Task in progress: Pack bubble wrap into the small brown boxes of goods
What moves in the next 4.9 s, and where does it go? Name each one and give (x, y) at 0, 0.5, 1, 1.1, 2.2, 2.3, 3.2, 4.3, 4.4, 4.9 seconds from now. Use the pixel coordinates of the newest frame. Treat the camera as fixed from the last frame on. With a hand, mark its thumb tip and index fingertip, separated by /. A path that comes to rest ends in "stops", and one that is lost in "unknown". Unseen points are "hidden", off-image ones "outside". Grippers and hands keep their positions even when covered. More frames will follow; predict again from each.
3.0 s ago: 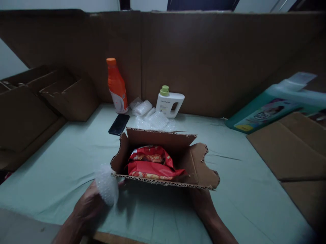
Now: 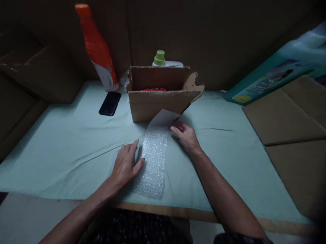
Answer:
small brown box with red snack packets: (160, 96) (160, 96) (154, 94) stops
long bubble wrap strip: (154, 155) (154, 155) (154, 155) (154, 155) (149, 174) (149, 172) (145, 174) (139, 182) (140, 182) (149, 195)
left hand: (141, 157)/(139, 140) (132, 136)/(127, 117) (132, 112)/(124, 97) (131, 124)/(123, 107) (134, 196)/(138, 180) (135, 193)/(138, 176) (135, 199)/(143, 186) (140, 193)/(142, 178) (141, 189)/(143, 177) (149, 202)/(151, 192)
right hand: (171, 127)/(171, 123) (180, 119)/(180, 112) (173, 117)/(172, 112) (177, 123)/(176, 116) (166, 223)/(161, 219) (156, 226)/(151, 219) (154, 198)/(148, 190) (148, 187)/(145, 180) (153, 188)/(150, 179) (153, 196)/(153, 190)

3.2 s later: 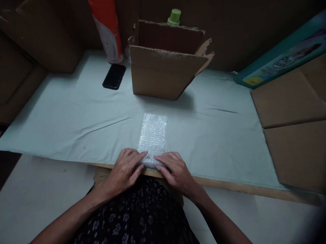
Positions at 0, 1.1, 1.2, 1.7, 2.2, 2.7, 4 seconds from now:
small brown box with red snack packets: (166, 63) (166, 63) (166, 63) (166, 63) (170, 62) (167, 57) (136, 93)
long bubble wrap strip: (152, 142) (147, 149) (148, 148) (155, 159) (232, 66) (186, 61) (156, 88)
left hand: (142, 163)/(150, 152) (148, 156)/(149, 147) (149, 153)/(150, 146) (155, 165)/(156, 158) (148, 62)/(155, 59) (147, 68)/(155, 70) (115, 135)/(102, 117)
right hand: (159, 163)/(155, 156) (155, 153)/(152, 148) (160, 153)/(157, 147) (159, 160)/(159, 156) (248, 66)/(255, 53) (188, 60)/(191, 62) (157, 107)/(160, 108)

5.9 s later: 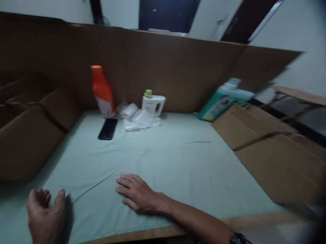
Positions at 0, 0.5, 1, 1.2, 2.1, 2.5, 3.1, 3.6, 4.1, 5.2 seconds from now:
small brown box with white and purple tissue packs: (283, 166) (308, 177) (278, 185) (227, 182) (167, 141) (166, 141) (168, 141) (165, 142) (159, 144) (152, 131)
flat bubble wrap sheet: (143, 120) (143, 120) (143, 120) (143, 120) (143, 120) (143, 120) (146, 121) (191, 104) (210, 173) (171, 178)
right hand: (121, 204)/(116, 192) (275, 152)/(285, 151) (269, 189)/(264, 185) (242, 201)/(231, 197) (178, 161)/(179, 161) (172, 120)/(172, 124) (153, 118)/(154, 116) (201, 111)/(204, 112) (229, 169)/(231, 165) (170, 181)/(163, 175)

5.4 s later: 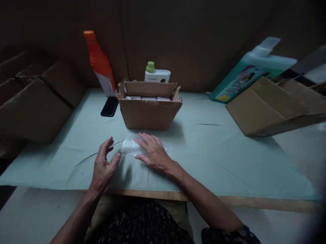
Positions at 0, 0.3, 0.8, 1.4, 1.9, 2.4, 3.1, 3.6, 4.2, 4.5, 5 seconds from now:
small brown box with white and purple tissue packs: (150, 106) (150, 106) (150, 106) (150, 106) (150, 106) (150, 106) (150, 106) (179, 112) (62, 130) (71, 116) (76, 85)
flat bubble wrap sheet: (140, 146) (140, 145) (144, 147) (150, 155) (165, 65) (153, 102) (75, 76) stops
left hand: (118, 151)/(111, 137) (127, 149)/(133, 138) (123, 147)/(121, 138) (125, 154)/(127, 140) (125, 92)/(131, 83) (135, 101)/(129, 102) (116, 106)/(111, 95) (152, 128)/(143, 108) (68, 157)/(45, 152) unknown
right hand: (140, 153)/(137, 139) (146, 148)/(139, 139) (180, 148)/(178, 141) (168, 161)/(165, 148) (188, 86)/(179, 76) (171, 104)/(166, 103) (193, 104)/(192, 103) (186, 125)/(188, 124) (94, 123)/(89, 108) (95, 114)/(94, 104) (101, 119)/(95, 114)

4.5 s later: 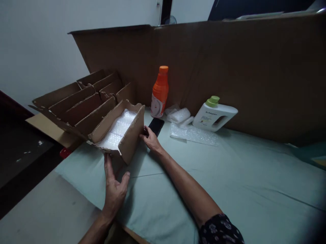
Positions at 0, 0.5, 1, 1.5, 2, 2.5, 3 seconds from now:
small brown box with white and purple tissue packs: (120, 132) (133, 107) (135, 104) stops
black smartphone: (155, 127) (155, 127) (155, 127) (161, 129) (169, 134) stops
right hand: (139, 135)/(140, 125) (142, 141)/(138, 135) (148, 138)/(144, 138) (177, 153)/(172, 152) (176, 154)/(170, 153) (184, 131)/(186, 125) (182, 120)/(184, 115)

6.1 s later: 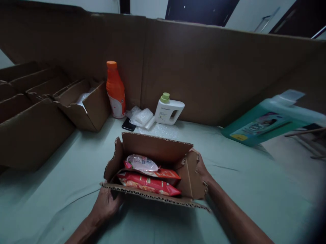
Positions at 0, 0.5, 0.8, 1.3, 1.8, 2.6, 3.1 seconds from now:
small brown box with snack packets and a white pouch: (155, 173) (153, 170) (151, 168) (149, 165) (154, 165) (158, 138) (158, 138)
rolled piece of bubble wrap: (144, 117) (142, 117) (148, 103) (219, 185) (219, 185) (209, 179) (183, 228)

